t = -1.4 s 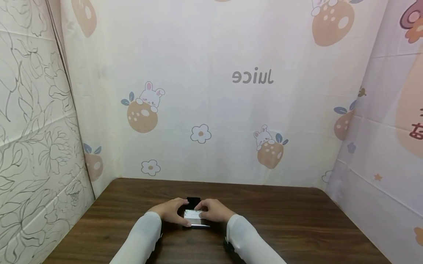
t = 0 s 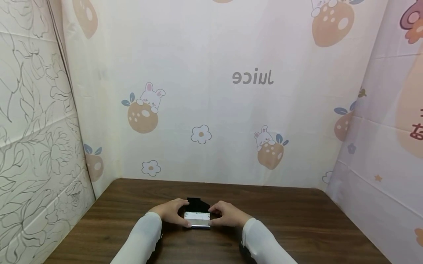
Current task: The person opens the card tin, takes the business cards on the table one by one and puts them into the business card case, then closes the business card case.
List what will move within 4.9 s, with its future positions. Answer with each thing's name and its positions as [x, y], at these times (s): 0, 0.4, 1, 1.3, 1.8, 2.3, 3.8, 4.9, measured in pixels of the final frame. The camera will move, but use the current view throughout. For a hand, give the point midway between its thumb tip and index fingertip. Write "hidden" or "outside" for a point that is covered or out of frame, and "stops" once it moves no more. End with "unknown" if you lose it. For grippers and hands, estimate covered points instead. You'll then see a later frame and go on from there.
left hand: [195, 216] [195, 216] [196, 202] [196, 200] [198, 202] [199, 197] [198, 217] [199, 222]

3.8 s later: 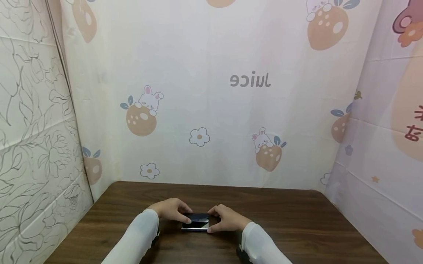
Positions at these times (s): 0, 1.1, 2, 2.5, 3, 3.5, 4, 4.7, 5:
blue business card case: [195, 222] [195, 223] [195, 223] [196, 223] [204, 223] [211, 224] stops
left hand: [197, 220] [198, 225] [193, 226] [193, 226] [202, 226] [209, 227] [209, 227] [208, 224] [205, 216]
right hand: [214, 224] [214, 225] [210, 225] [211, 225] [219, 225] [226, 225] [226, 225] [226, 221] [226, 218]

